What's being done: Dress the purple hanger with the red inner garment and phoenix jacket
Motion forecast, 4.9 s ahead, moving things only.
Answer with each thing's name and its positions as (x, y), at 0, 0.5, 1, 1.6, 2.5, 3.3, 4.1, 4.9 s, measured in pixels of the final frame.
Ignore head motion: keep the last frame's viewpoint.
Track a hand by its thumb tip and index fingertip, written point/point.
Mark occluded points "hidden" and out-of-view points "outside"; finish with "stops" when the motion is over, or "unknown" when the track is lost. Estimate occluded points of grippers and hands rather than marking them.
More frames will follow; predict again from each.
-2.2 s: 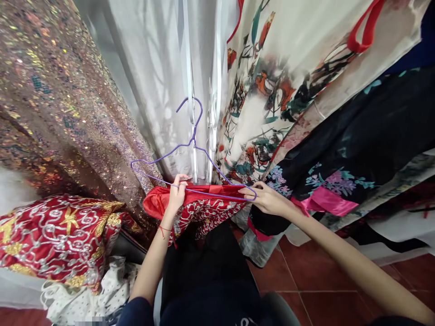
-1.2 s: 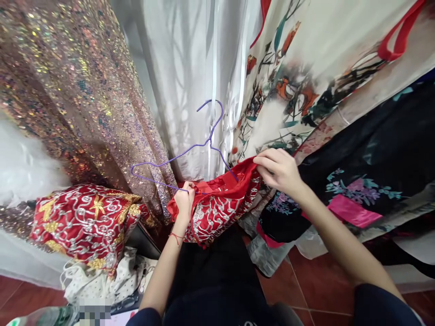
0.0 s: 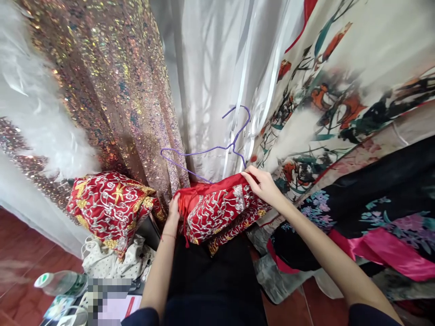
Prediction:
purple wire hanger: (228, 152) (231, 154) (238, 153) (234, 152) (235, 147) stops
red embroidered inner garment: (219, 211) (217, 199) (233, 203) (229, 196) (222, 196) (217, 191) (217, 191) (226, 192)
left hand: (182, 191)/(183, 195) (157, 150)/(157, 157) (200, 168)/(197, 174) (181, 166)/(188, 160) (192, 156)/(189, 155) (199, 152)/(195, 159) stops
right hand: (243, 174)/(250, 182) (249, 179)/(254, 185) (274, 174)/(272, 178) (209, 212)/(208, 209) (207, 157)/(205, 157) (204, 165)/(197, 163) (192, 123)/(194, 115) (192, 196)/(194, 201)

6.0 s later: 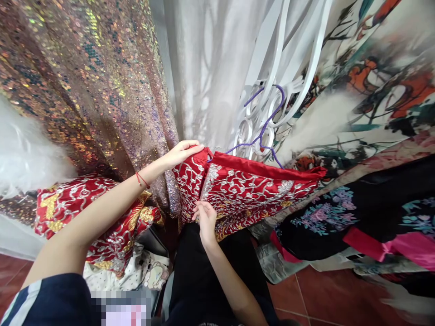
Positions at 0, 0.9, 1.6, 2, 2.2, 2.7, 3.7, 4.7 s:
left hand: (205, 147)/(200, 154) (205, 146)/(197, 153) (192, 211)/(189, 209) (200, 207)/(201, 202) (199, 209)/(200, 203) (201, 212)/(198, 204) (202, 212)/(203, 211) (200, 209)/(204, 210)
right hand: (198, 200)/(196, 203) (196, 195)/(195, 198) (195, 203)/(193, 206) (200, 199)/(197, 202) (200, 194)/(197, 197) (203, 175)/(200, 181) (208, 217)/(202, 201) (239, 210)/(233, 210)

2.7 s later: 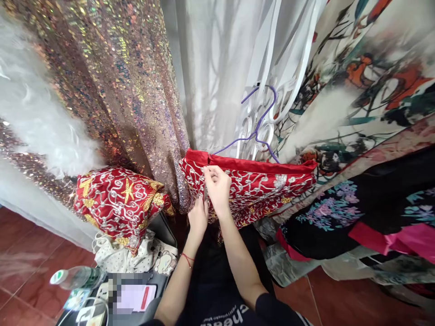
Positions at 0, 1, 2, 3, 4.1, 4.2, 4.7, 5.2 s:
left hand: (207, 202)/(204, 196) (208, 203)/(209, 203) (205, 198)/(209, 200) (215, 204)/(211, 203) (214, 207)/(212, 206) (214, 206)/(214, 209) (203, 200)/(200, 212) (185, 180)/(187, 189)
right hand: (207, 165)/(205, 171) (211, 202)/(206, 188) (241, 201)/(236, 201) (222, 223)/(223, 218) (210, 207)/(210, 189) (212, 207)/(211, 190) (223, 201)/(218, 188) (257, 209)/(258, 200)

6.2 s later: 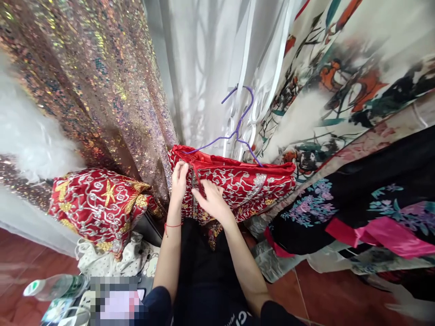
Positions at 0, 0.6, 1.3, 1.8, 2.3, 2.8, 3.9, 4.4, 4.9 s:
left hand: (188, 164)/(189, 168) (188, 164)/(192, 162) (191, 166)/(192, 163) (183, 168)/(183, 168) (172, 164)/(175, 166) (198, 190)/(191, 191) (168, 161)/(168, 161) (194, 168)/(191, 164) (183, 172)/(185, 168)
right hand: (193, 191)/(195, 187) (200, 170)/(194, 165) (192, 166)/(192, 165) (199, 172)/(196, 178) (198, 173)/(195, 175) (194, 182)/(188, 181) (219, 162)/(215, 162) (214, 169)/(210, 166) (192, 166)/(186, 162)

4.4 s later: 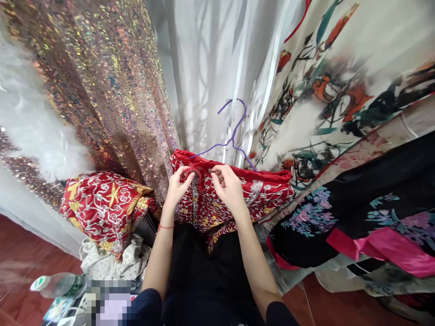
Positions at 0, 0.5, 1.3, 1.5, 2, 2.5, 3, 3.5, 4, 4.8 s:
red embroidered inner garment: (228, 197) (231, 195) (224, 196) (221, 195) (213, 195) (223, 194) (225, 190) (223, 195) (237, 200) (237, 200)
red and gold phoenix jacket: (106, 206) (106, 206) (106, 206) (106, 206) (106, 206) (106, 206) (106, 206) (106, 206) (93, 208) (134, 181)
left hand: (194, 174)/(191, 170) (183, 176)/(185, 173) (171, 172)/(174, 159) (179, 163)/(183, 158) (179, 159)/(177, 158) (180, 160)/(177, 163) (168, 156)/(170, 160) (172, 176)/(172, 169) (109, 229)/(95, 222) (114, 141)/(110, 137)
right hand: (212, 174)/(209, 172) (192, 171)/(186, 168) (234, 171)/(236, 167) (255, 177)/(261, 171) (251, 166)/(253, 163) (267, 176)/(275, 166) (282, 161)/(278, 166) (254, 160)/(258, 154) (120, 218)/(113, 215) (157, 188)/(159, 186)

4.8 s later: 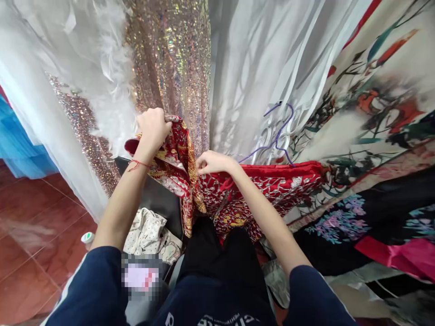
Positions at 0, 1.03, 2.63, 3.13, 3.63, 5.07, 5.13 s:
purple wire hanger: (275, 145) (275, 145) (273, 132) (271, 141) stops
red embroidered inner garment: (262, 197) (262, 197) (262, 197) (262, 197) (262, 197) (251, 196) (250, 196)
red and gold phoenix jacket: (175, 163) (203, 175) (218, 203) (232, 193) (237, 187) (213, 163) (215, 164)
left hand: (168, 126)/(167, 122) (211, 163)/(206, 146) (241, 140)/(229, 153) (265, 132)/(257, 142) (276, 126)/(274, 144) (212, 163)/(192, 166) (209, 161)/(190, 164)
right hand: (196, 171)/(197, 170) (223, 140)/(220, 142) (273, 143)/(265, 141) (284, 168)/(276, 167) (281, 166)/(272, 166) unknown

